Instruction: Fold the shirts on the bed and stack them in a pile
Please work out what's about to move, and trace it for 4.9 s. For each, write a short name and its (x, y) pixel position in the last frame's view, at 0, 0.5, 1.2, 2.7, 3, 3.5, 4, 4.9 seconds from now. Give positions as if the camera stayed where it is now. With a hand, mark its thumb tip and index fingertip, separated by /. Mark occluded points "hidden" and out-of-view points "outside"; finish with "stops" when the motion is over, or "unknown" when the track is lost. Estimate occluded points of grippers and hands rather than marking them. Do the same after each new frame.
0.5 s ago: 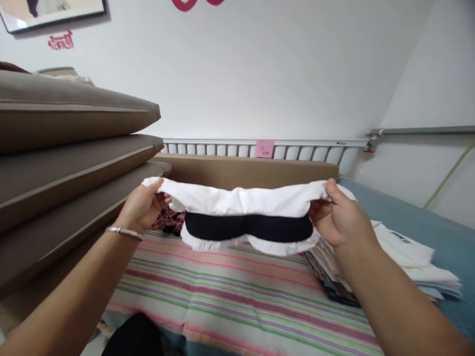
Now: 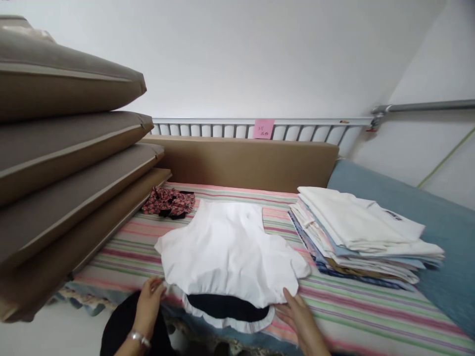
white shirt with black collar: (232, 257) (230, 255) (227, 245) stops
left hand: (165, 282)/(163, 278) (187, 306)/(202, 289) (195, 259)/(192, 270) (220, 243)/(226, 242) (227, 250)/(230, 250) (220, 266)/(227, 260) (214, 272)/(218, 272) (187, 265)/(190, 263)
right hand: (283, 286)/(283, 285) (262, 322)/(247, 296) (258, 269)/(256, 276) (287, 272)/(281, 267) (291, 289)/(282, 277) (243, 293)/(232, 275) (236, 267)/(233, 271) (253, 257)/(251, 246)

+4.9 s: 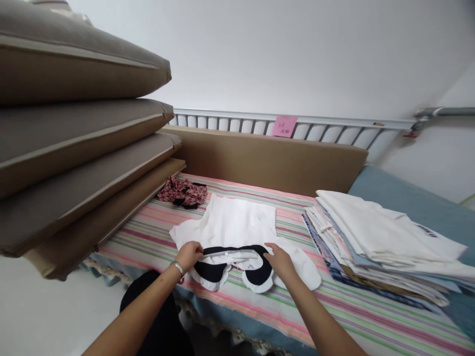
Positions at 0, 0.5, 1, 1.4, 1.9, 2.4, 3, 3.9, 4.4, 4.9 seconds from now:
white shirt with black collar: (241, 236) (241, 233) (239, 234) (240, 235) (244, 248) (243, 249) (243, 245) (238, 249) (235, 246) (236, 251)
left hand: (199, 251)/(201, 249) (262, 267)/(259, 257) (260, 264)/(262, 244) (262, 282)/(273, 272) (185, 271)/(188, 265) unknown
right hand: (265, 252)/(263, 242) (265, 253)/(259, 240) (283, 271)/(277, 250) (305, 271)/(293, 262) (244, 307)/(234, 295) (210, 275)/(208, 266) (215, 258)/(216, 258) (208, 285)/(206, 272) (289, 271)/(291, 262) (318, 261)/(317, 263)

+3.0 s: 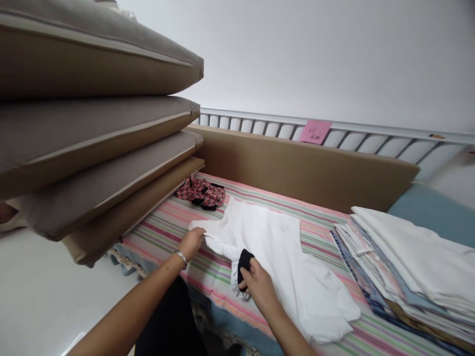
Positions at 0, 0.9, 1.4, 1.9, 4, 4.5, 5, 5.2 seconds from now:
white shirt with black collar: (269, 259) (262, 262) (259, 258) (257, 263) (256, 245) stops
left hand: (202, 235)/(208, 236) (195, 233)/(202, 235) (220, 267)/(223, 254) (260, 283)/(261, 265) unknown
right hand: (240, 269)/(239, 269) (231, 297)/(227, 282) (324, 298)/(325, 287) (358, 291)/(354, 291) (255, 236)/(254, 227) (266, 226)/(268, 220) (239, 213)/(240, 208) (243, 223)/(244, 215)

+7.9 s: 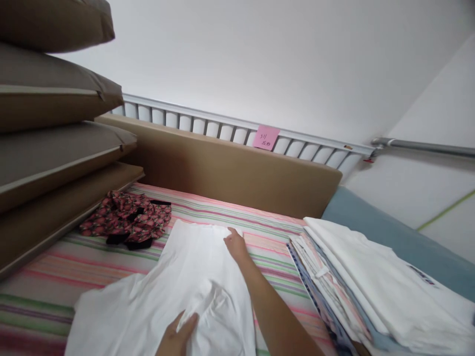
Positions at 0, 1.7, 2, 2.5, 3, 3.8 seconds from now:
white shirt with black collar: (189, 297) (188, 327) (189, 325) (206, 320) (205, 314) (213, 278)
left hand: (194, 309)/(196, 307) (82, 337)/(77, 343) (107, 313)/(105, 312) outside outside (197, 320)/(204, 308)
right hand: (229, 238)/(229, 228) (198, 339)/(200, 308) (196, 340)/(198, 310) unknown

